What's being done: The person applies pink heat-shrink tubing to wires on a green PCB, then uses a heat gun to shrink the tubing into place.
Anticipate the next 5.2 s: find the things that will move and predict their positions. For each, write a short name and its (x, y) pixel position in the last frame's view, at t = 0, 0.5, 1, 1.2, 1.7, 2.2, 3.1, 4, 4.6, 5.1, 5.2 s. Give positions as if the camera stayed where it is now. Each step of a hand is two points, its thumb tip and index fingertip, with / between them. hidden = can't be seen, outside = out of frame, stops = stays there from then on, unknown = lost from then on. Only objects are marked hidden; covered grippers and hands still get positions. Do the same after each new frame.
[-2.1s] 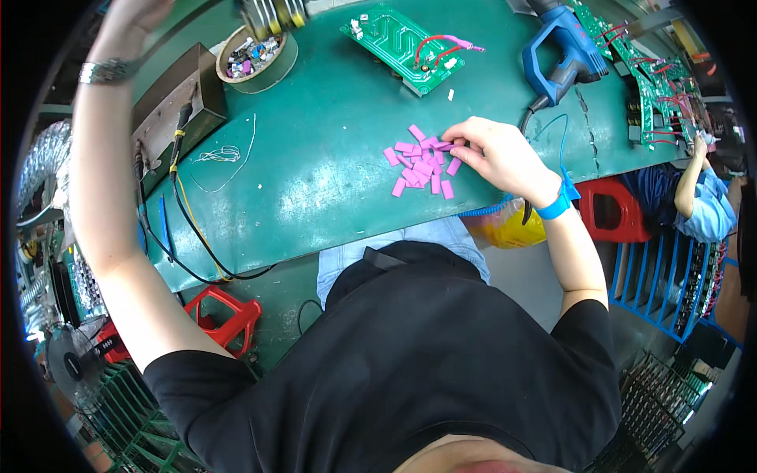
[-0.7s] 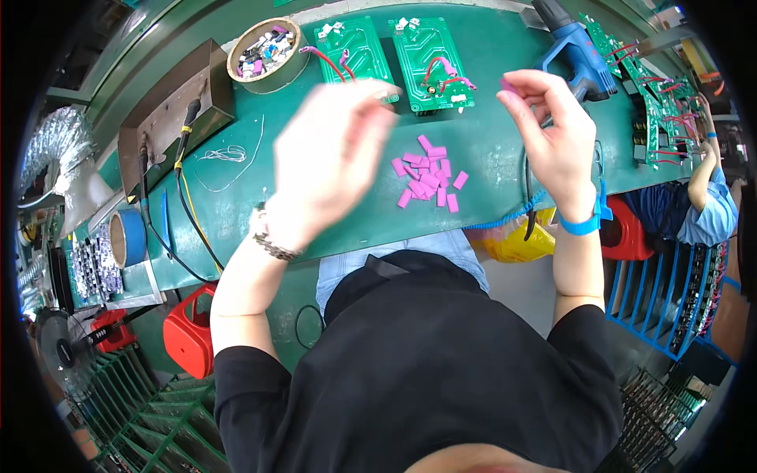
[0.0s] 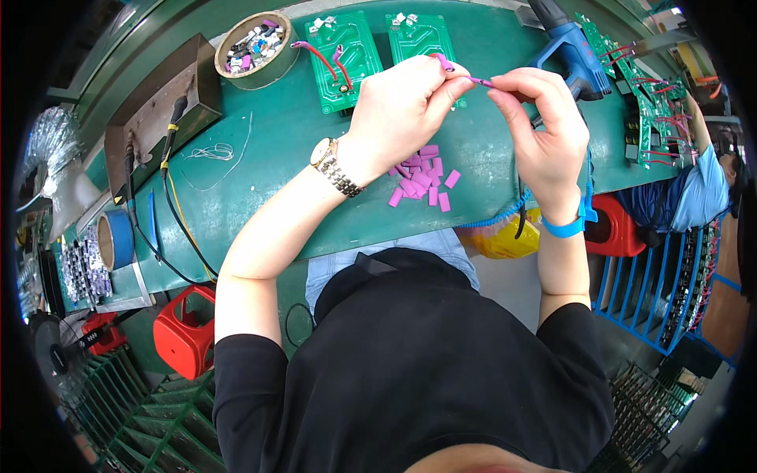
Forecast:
green circuit board with red wires: (422, 45) (422, 45) (419, 59) (421, 62) (423, 76) (436, 70) stops
pink heat-shrink tube piece: (486, 83) (463, 76) (441, 87) (434, 90) stops
pink heat-shrink tube piece: (452, 179) (452, 179) (452, 179) (452, 179) (452, 179) (518, 91) (445, 39) (431, 38) (445, 28) (434, 24) (433, 30)
left hand: (469, 88)/(457, 81) (457, 85)/(462, 69) (404, 99)/(399, 84) (397, 107)/(388, 93) (405, 86)/(400, 65) (447, 53)/(448, 48) (444, 49)/(447, 43) (448, 55)/(448, 38) (439, 34)/(445, 14) (430, 35)/(434, 27) (429, 37)/(432, 27)
right hand: (497, 94)/(501, 82) (479, 85)/(478, 70) (439, 92)/(446, 77) (440, 97)/(441, 78) (467, 158)/(468, 141) (517, 106)/(521, 90) (472, 45)/(467, 29) (462, 50)/(449, 33) (458, 33)/(457, 10) (458, 41)/(451, 29) (453, 49)/(449, 36)

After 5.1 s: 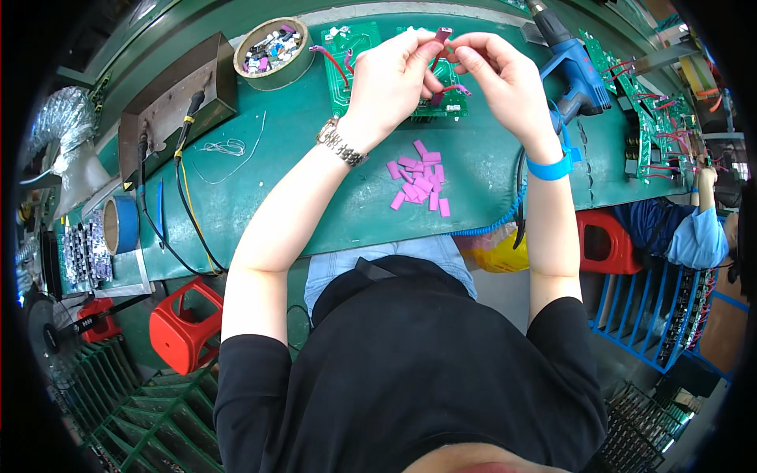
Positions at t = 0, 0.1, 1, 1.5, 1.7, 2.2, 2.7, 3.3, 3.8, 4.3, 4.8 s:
pink heat-shrink tube piece: (441, 38) (439, 43) (424, 87) stops
pink heat-shrink tube piece: (432, 156) (432, 156) (432, 156) (432, 156) (432, 156) (432, 156) (434, 155) (366, 43) (370, 44) (365, 48) (371, 46)
left hand: (437, 48)/(441, 41) (436, 50)/(439, 40) (407, 94)/(410, 53) (419, 92)/(419, 75) (423, 88)/(416, 83) (415, 111)/(413, 102) (410, 177)/(410, 163) (383, 113)/(378, 96) (366, 65)/(368, 60) (365, 67)/(367, 64) (367, 62)/(363, 59)
right hand: (463, 54)/(457, 43) (458, 62)/(455, 50) (433, 85)/(429, 77) (439, 84)/(432, 76) (459, 87)/(455, 76) (439, 182)/(440, 152) (451, 157)/(450, 149) (385, 43)/(375, 27) (390, 39)/(379, 30) (381, 41)/(375, 33) (381, 48)/(374, 32)

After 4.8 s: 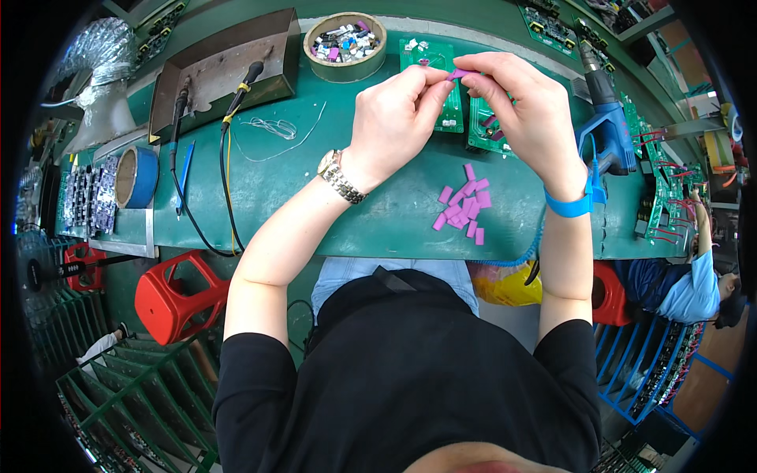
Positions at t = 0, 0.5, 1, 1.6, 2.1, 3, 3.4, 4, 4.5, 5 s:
pink heat-shrink tube piece: (459, 74) (450, 88) (446, 93) (441, 98) (440, 114) stops
pink heat-shrink tube piece: hidden hidden hidden hidden (466, 174) (402, 96) (427, 61) (440, 64) (443, 82) (445, 92)
left hand: (446, 87)/(442, 83) (443, 99)/(440, 90) (418, 116)/(421, 106) (454, 111)/(445, 102) (441, 123)/(433, 114) (404, 107)/(416, 85) (404, 62)/(416, 43) (409, 63)/(424, 47) (407, 68)/(433, 56) (404, 93)/(407, 82)
right hand: (470, 80)/(467, 64) (462, 93)/(456, 78) (452, 106)/(460, 99) (484, 167)/(486, 149) (477, 192)/(475, 180) (457, 149)/(464, 118) (422, 94)/(432, 77) (418, 76)/(421, 74) (413, 74)/(417, 71) (446, 157)/(468, 112)

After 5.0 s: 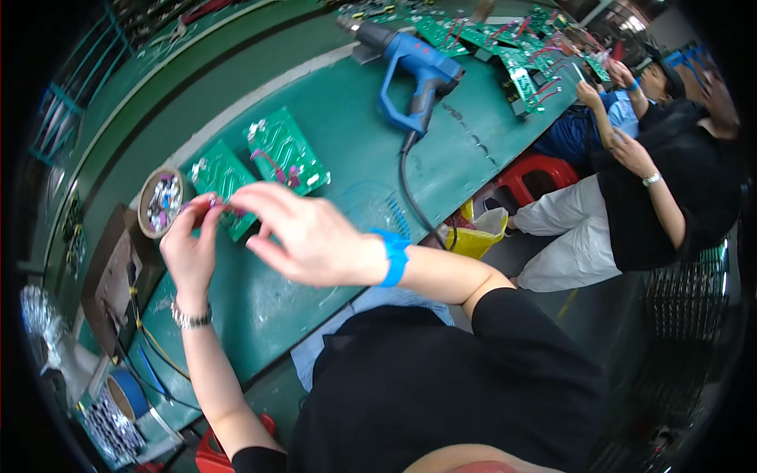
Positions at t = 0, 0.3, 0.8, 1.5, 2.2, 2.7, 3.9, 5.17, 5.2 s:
green circuit board with red wires: (285, 153) (285, 153) (285, 153) (285, 153) (285, 153) (279, 113) (269, 114) stops
green circuit board with red wires: (224, 183) (224, 183) (224, 183) (224, 193) (239, 193) (237, 146) stops
blue heat gun: (416, 69) (416, 69) (416, 69) (420, 64) (409, 66) (409, 66) (437, 47) (423, 135) (423, 135)
pink heat-shrink tube piece: (214, 202) (224, 203) (225, 207) (227, 163) stops
left hand: (212, 210)/(208, 199) (229, 205)/(224, 197) (228, 210)/(223, 202) (221, 211)/(215, 201) (233, 215)/(229, 197) (230, 163)/(222, 143) (200, 194)/(193, 178) (174, 167)/(165, 148) (195, 170)/(188, 147)
right hand: (257, 244)/(236, 202) (323, 213)/(312, 193) (391, 133)/(392, 113) (436, 79)/(447, 87) (380, 115)/(390, 111) (321, 118)/(323, 112) (437, 75)/(441, 79) (477, 197)/(467, 166) (477, 198)/(467, 168)

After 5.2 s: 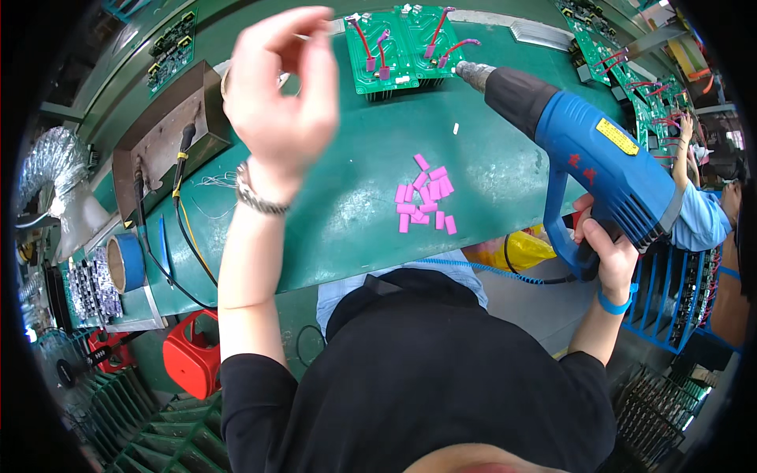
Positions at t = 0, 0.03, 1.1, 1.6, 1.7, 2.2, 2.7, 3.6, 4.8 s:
blue heat gun: (585, 148) (585, 148) (561, 171) (526, 180) (524, 178) (538, 177) (536, 177) (537, 165) (532, 165)
left hand: (315, 39)/(316, 13) (346, 52)/(354, 24) (269, 22)/outside (250, 23)/outside stops
right hand: (587, 222)/(590, 191) (586, 223)/(590, 193) (547, 251)/(547, 234) (519, 262)/(515, 240) (514, 264)/(508, 241) (532, 258)/(529, 245) (529, 251)/(532, 237) (527, 244)/(525, 226) (532, 248)/(529, 225)

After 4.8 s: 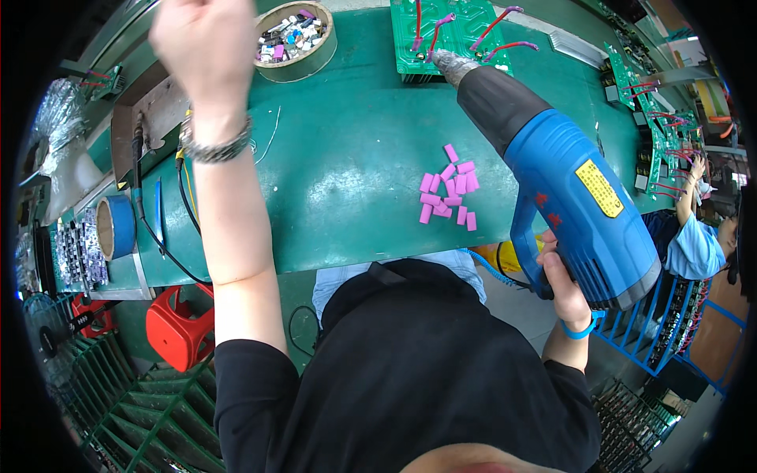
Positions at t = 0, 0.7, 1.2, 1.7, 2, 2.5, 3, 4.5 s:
blue heat gun: (568, 177) (565, 178) (560, 176) (559, 173) (564, 171) (591, 171) (586, 175) (604, 87)
right hand: (548, 256)/(549, 233) (537, 256)/(541, 243) (534, 258)/(539, 238) (536, 255)/(539, 236) (547, 249)/(548, 227) (567, 251)/(572, 229) (564, 252)/(569, 234) (593, 104)/(585, 122)

